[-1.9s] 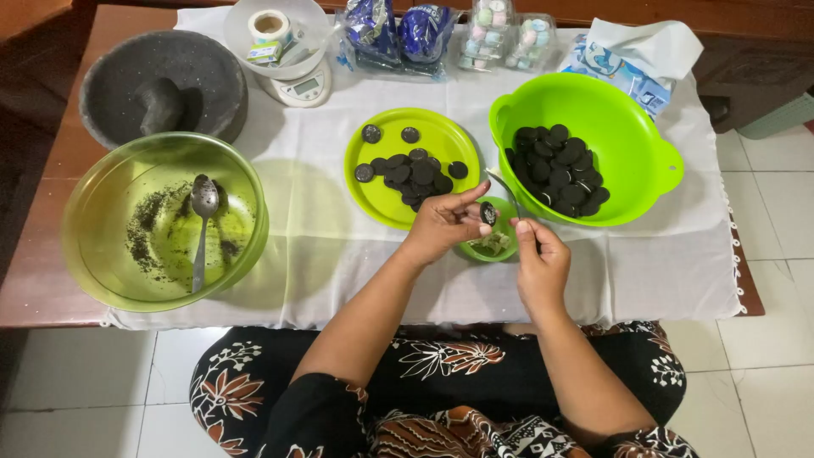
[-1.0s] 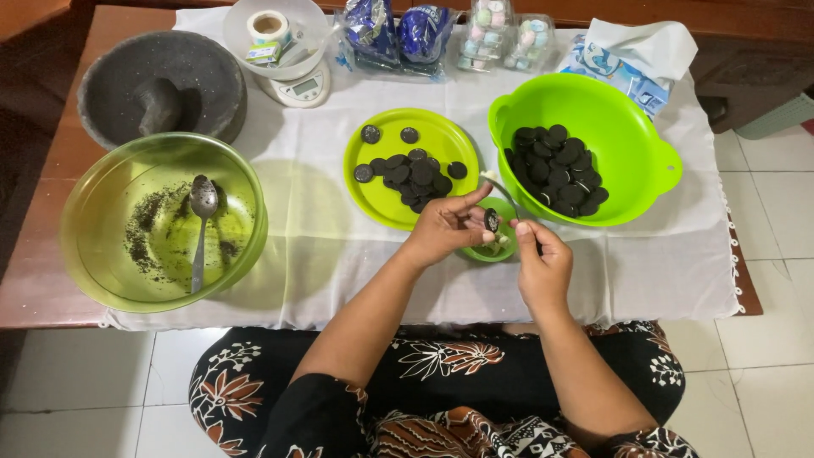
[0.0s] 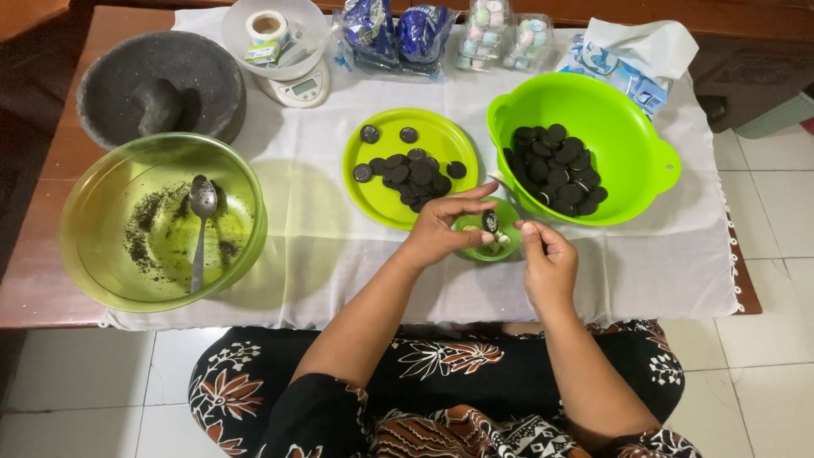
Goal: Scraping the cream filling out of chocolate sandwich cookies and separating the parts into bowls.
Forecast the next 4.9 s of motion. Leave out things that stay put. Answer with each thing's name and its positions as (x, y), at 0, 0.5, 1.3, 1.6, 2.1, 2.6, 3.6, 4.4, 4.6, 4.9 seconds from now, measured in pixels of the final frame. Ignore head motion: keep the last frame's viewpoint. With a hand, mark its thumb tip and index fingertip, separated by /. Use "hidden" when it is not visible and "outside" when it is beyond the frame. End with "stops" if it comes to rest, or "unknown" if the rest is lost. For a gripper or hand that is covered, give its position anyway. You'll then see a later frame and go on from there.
metal spoon: (515, 204) (555, 200) (579, 240) (602, 234) (526, 169) (465, 186) (528, 160) (513, 191) (520, 190) (510, 193)
chocolate cookie half with cream traces: (490, 221) (384, 163) hidden hidden hidden hidden hidden hidden hidden hidden
chocolate sandwich cookie with cream: hidden hidden hidden hidden (482, 177) (456, 191) (466, 190) (456, 178) stops
plain chocolate cookie half: hidden hidden hidden hidden hidden hidden (495, 180) (467, 164) stops
left hand: (494, 242)/(494, 204) (395, 174)/(380, 156) (540, 151)/(544, 162) (543, 149)/(554, 154) (474, 180)/(472, 161) (465, 194)/(460, 178) (465, 199)/(468, 173) (455, 190)/(451, 170) stops
right hand: (527, 227)/(520, 221) (561, 224)/(551, 220) (579, 258)/(561, 252) (598, 254)/(577, 246) (505, 199)/(512, 183) (464, 200)/(471, 187) (506, 186)/(507, 178) (528, 208)/(527, 195) (537, 205)/(541, 195) (533, 208)/(536, 200)

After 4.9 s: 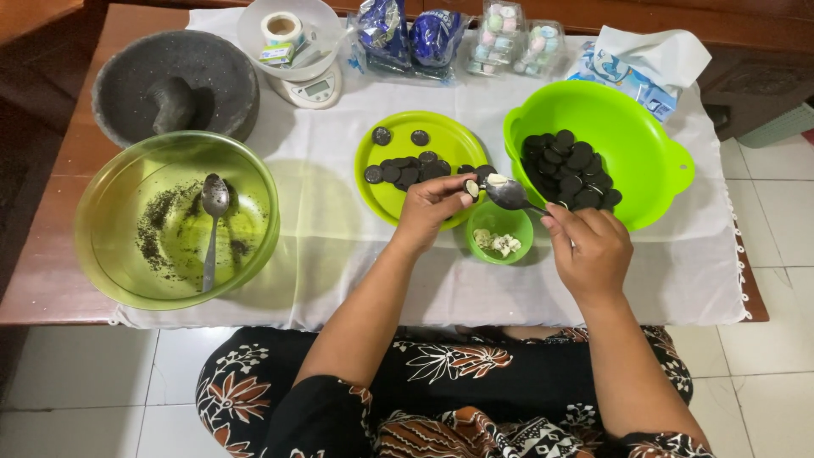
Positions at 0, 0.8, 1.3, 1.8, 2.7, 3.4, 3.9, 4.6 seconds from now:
metal spoon: (524, 202) (534, 207) (525, 232) (522, 232) (539, 231) (519, 250) (559, 255) (543, 238)
chocolate sandwich cookie with cream: (472, 190) (418, 171) (493, 203) (500, 217) (504, 230) (508, 233) (506, 236) (505, 212)
plain chocolate cookie half: (485, 174) (479, 164) (475, 158) stops
left hand: (472, 201)/(469, 179) (437, 167)/(418, 148) (496, 222)/(487, 189) (499, 234)/(493, 204) (501, 244)/(502, 216) (504, 246)/(504, 222) (507, 249)/(510, 225) (503, 224)/(501, 201)
right hand: (547, 218)/(550, 210) (553, 228)/(551, 217) (539, 260)/(528, 251) (532, 265)/(525, 255) (548, 258)/(533, 256) (535, 277)/(526, 270) (576, 282)/(570, 273) (554, 266)/(544, 253)

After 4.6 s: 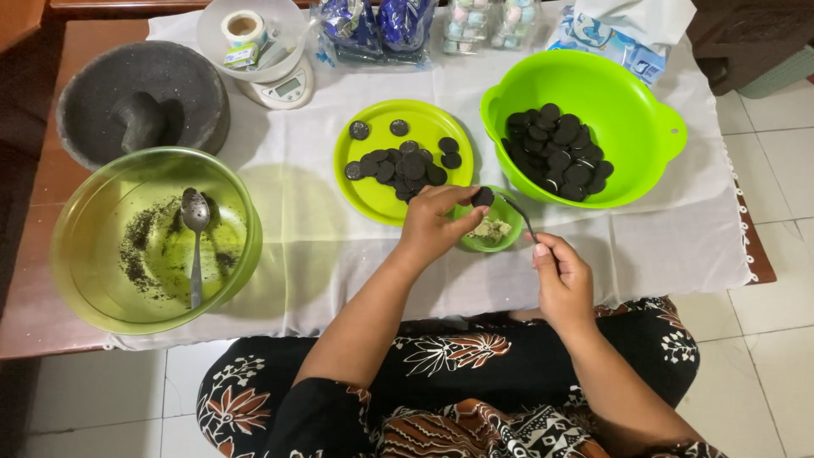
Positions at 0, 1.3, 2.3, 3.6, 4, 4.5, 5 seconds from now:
metal spoon: (525, 220) (526, 216) (503, 213) (500, 220) (521, 227) (521, 224) (515, 230)
chocolate sandwich cookie with cream: (482, 198) (490, 210) (488, 201) (478, 194) (478, 194) (485, 201) (492, 213)
left hand: (482, 210)/(478, 187) (490, 225)/(486, 191) (491, 216)/(481, 192) (483, 203)/(468, 184) (485, 207)/(473, 181) (490, 215)/(483, 188) (487, 230)/(491, 205)
right hand: (539, 248)/(528, 236) (540, 243)/(528, 232) (508, 244)/(499, 227) (504, 260)/(496, 241) (532, 263)/(525, 242) (534, 258)/(529, 242) (537, 254)/(525, 243)

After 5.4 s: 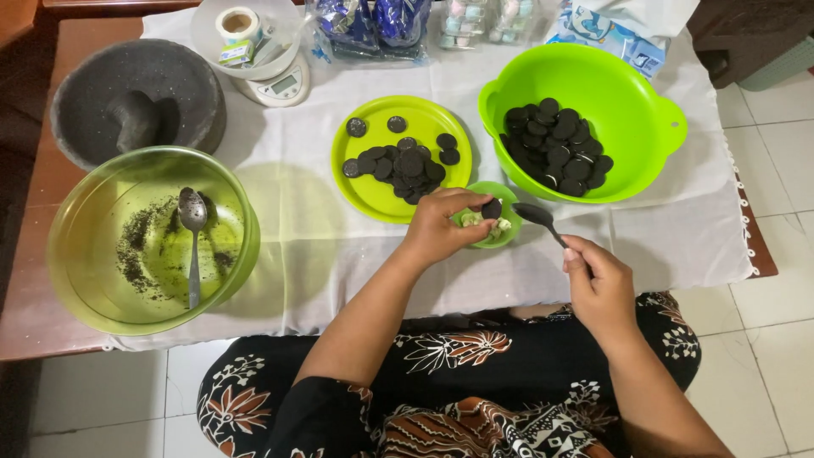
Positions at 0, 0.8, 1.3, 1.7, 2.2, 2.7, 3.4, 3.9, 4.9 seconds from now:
metal spoon: (548, 225) (538, 221) (549, 224) (545, 223) (546, 227) (544, 228) (546, 229) (561, 219) (582, 227)
chocolate sandwich cookie with cream: (491, 209) (499, 217) (496, 216) (494, 213) (494, 213) (493, 210) (490, 211) (480, 190) hidden
left hand: (490, 226)/(489, 198) (497, 232)/(498, 206) (496, 232)/(498, 207) (493, 228)/(496, 204) (494, 229)/(495, 206) (491, 227)/(494, 203) (488, 228)/(493, 204) (481, 206)/(480, 180) (479, 105)/(484, 80)

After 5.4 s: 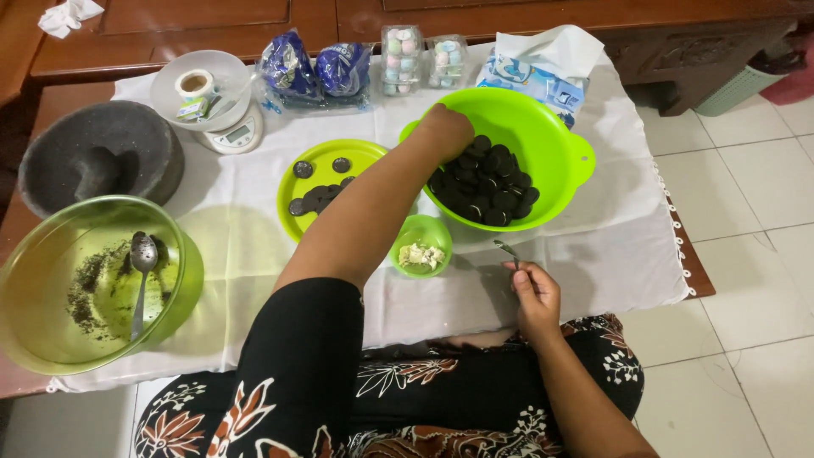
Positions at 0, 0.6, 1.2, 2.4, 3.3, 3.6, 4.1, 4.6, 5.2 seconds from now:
metal spoon: (514, 257) (513, 253) (484, 241) (435, 195) (441, 233) (450, 233) (445, 237) (471, 238) (450, 255)
chocolate sandwich cookie with cream: hidden hidden (399, 201) (410, 242) (406, 240) (405, 238) (409, 241) (327, 201) (419, 235)
left hand: (454, 135)/(455, 143) (450, 137)/(452, 144) (403, 214)/(397, 187) (409, 258)/(406, 229) (409, 252)/(404, 227) (409, 251)/(402, 227) (411, 253)/(406, 228) (339, 205)/(326, 196) (429, 254)/(413, 221)
right hand: (517, 273)/(502, 267) (516, 270)/(504, 266) (479, 266)/(473, 255) (425, 226)/(426, 219) (462, 248)/(461, 237) (469, 246)/(470, 238) (465, 248)/(466, 240) (488, 262)/(485, 254) (468, 287)/(459, 276)

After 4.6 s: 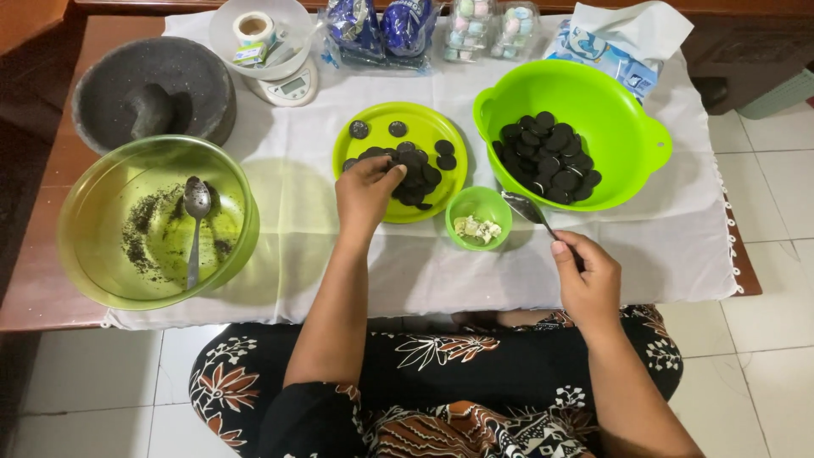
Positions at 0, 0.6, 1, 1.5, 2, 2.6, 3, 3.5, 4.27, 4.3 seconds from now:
metal spoon: (539, 219) (513, 234) (519, 235) (519, 235) (533, 225) (542, 233) (534, 237) stops
chocolate sandwich cookie with cream: (389, 165) (484, 210) (492, 215) (497, 222) (384, 158) hidden hidden hidden hidden hidden
left hand: (402, 171)/(387, 159) (493, 231)/(479, 195) (495, 233)/(484, 204) (501, 239)/(491, 208) (394, 167)/(381, 145) (536, 146)/(538, 140) (531, 137)/(533, 140) (531, 132)/(537, 139) (541, 133)/(539, 129) (545, 134)/(543, 127)
right hand: (556, 245)/(552, 236) (529, 268)/(520, 255) (531, 268)/(522, 257) (528, 265)/(518, 254) (539, 250)/(528, 240) (547, 258)/(536, 250) (540, 261)/(526, 256) stops

